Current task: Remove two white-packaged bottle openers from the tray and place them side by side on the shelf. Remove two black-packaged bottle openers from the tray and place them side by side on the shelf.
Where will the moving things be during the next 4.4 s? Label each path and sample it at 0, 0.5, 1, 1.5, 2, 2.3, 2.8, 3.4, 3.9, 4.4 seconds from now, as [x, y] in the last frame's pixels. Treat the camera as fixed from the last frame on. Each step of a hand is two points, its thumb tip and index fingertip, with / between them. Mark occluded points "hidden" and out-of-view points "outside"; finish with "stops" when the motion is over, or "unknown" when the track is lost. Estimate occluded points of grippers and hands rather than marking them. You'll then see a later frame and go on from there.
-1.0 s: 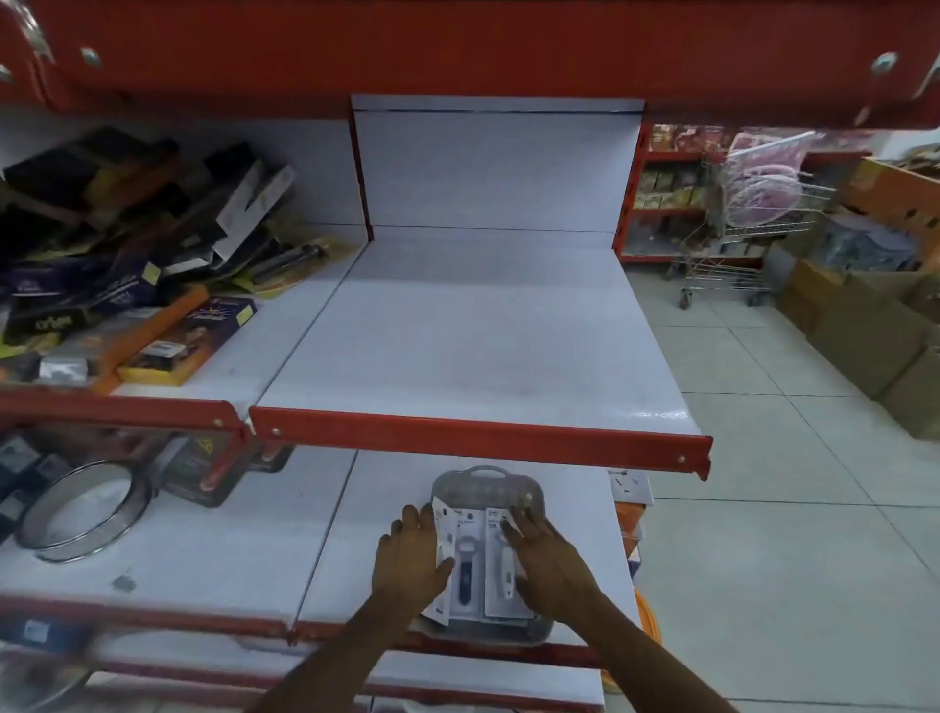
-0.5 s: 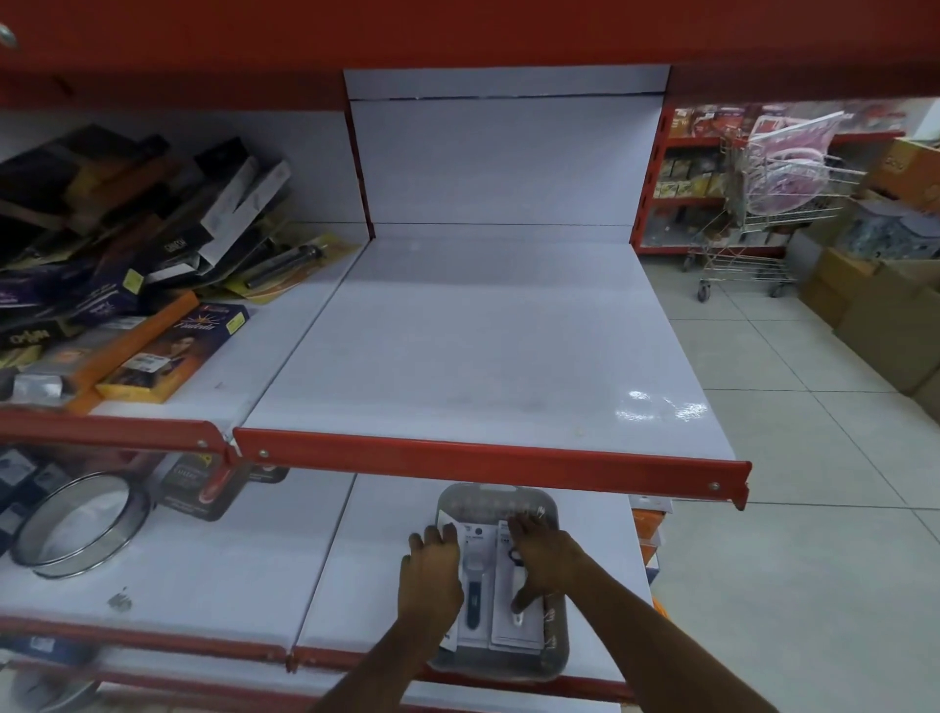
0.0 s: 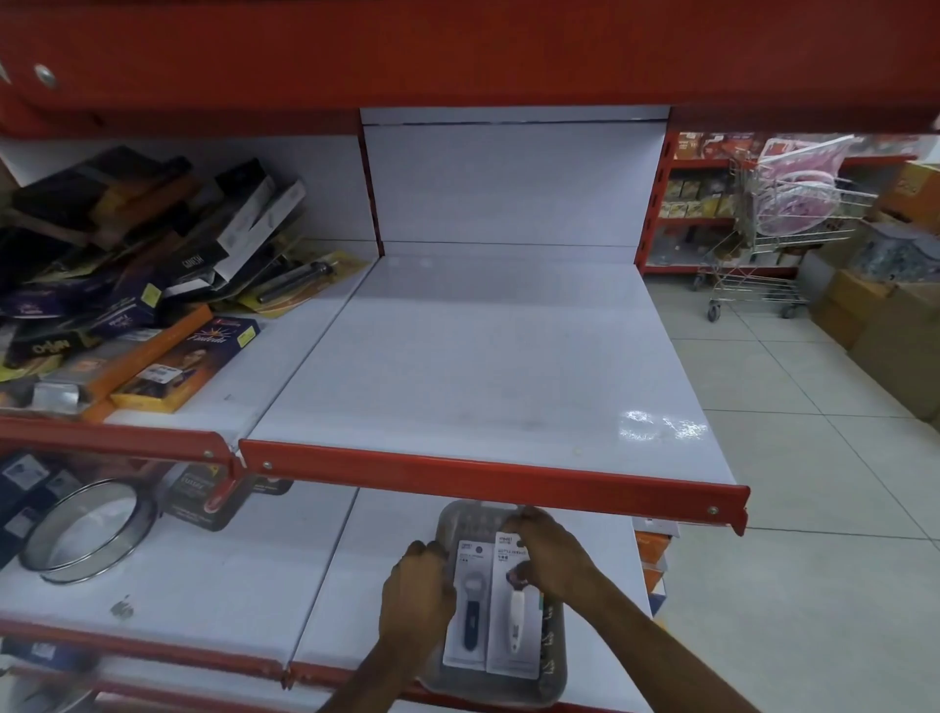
white bottle opener in pack: [453, 575] [461, 539] [418, 379] [431, 398] stops
white bottle opener in pack: [515, 606] [504, 553] [533, 381] [514, 407] [500, 412] stops
black bottle opener in pack: [472, 606] [472, 606] [472, 606] [472, 606] [472, 606] [472, 606] [472, 606] [466, 606] [454, 482] [551, 399]
black bottle opener in pack: hidden [509, 608] [509, 608] [509, 608] [509, 608] [509, 608] [509, 608] [513, 610] [535, 477] [621, 399]
left hand: [456, 572]/[447, 547] [473, 567]/[453, 544] [410, 323]/[409, 311] [428, 392]/[426, 363] [424, 404]/[434, 386] [440, 510]/[443, 502] [469, 629]/[489, 531] [452, 593]/[471, 545] [446, 449]/[434, 395] [540, 354]/[534, 331]
right hand: [515, 581]/[504, 533] [513, 546]/[496, 526] [548, 291]/[543, 267] [503, 393]/[508, 372] [501, 388]/[497, 351] [560, 500]/[544, 510] [514, 629]/[506, 541] [523, 576]/[510, 547] [606, 422]/[583, 395] [637, 349]/[626, 331]

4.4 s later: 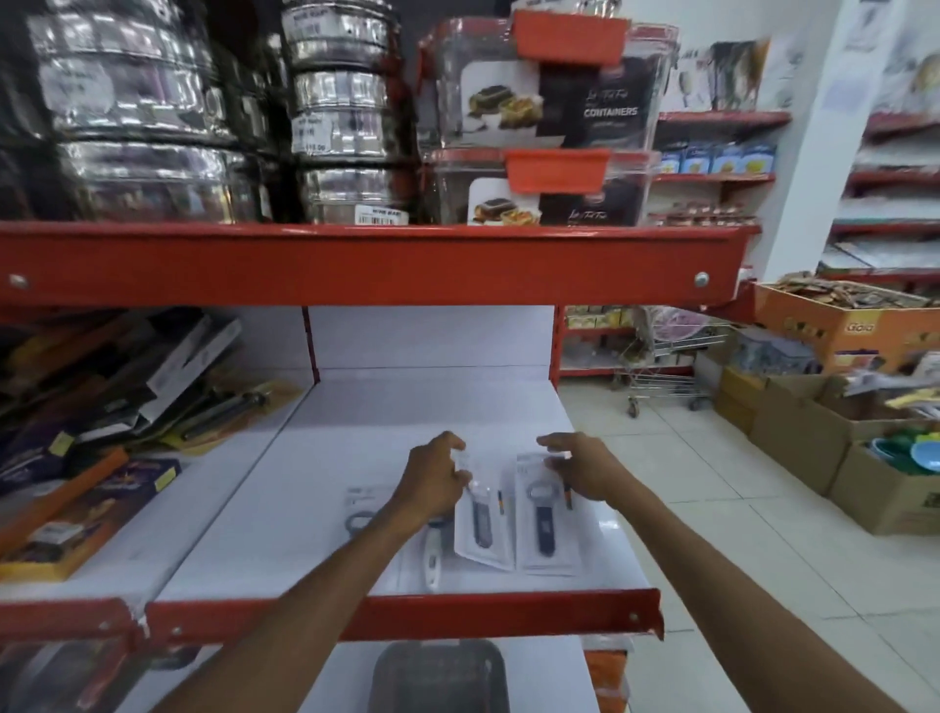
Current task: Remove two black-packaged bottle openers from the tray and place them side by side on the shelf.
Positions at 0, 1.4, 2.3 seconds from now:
white bottle opener in pack: [363, 522] [363, 522] [368, 543]
black bottle opener in pack: [482, 517] [489, 540] [489, 540]
black bottle opener in pack: [545, 512] [553, 542] [550, 540]
left hand: [468, 474]/[462, 452] [435, 547]/[445, 480] [368, 575]/[390, 503]
right hand: [553, 462]/[543, 445] [538, 553]/[518, 508] [534, 554]/[512, 515]

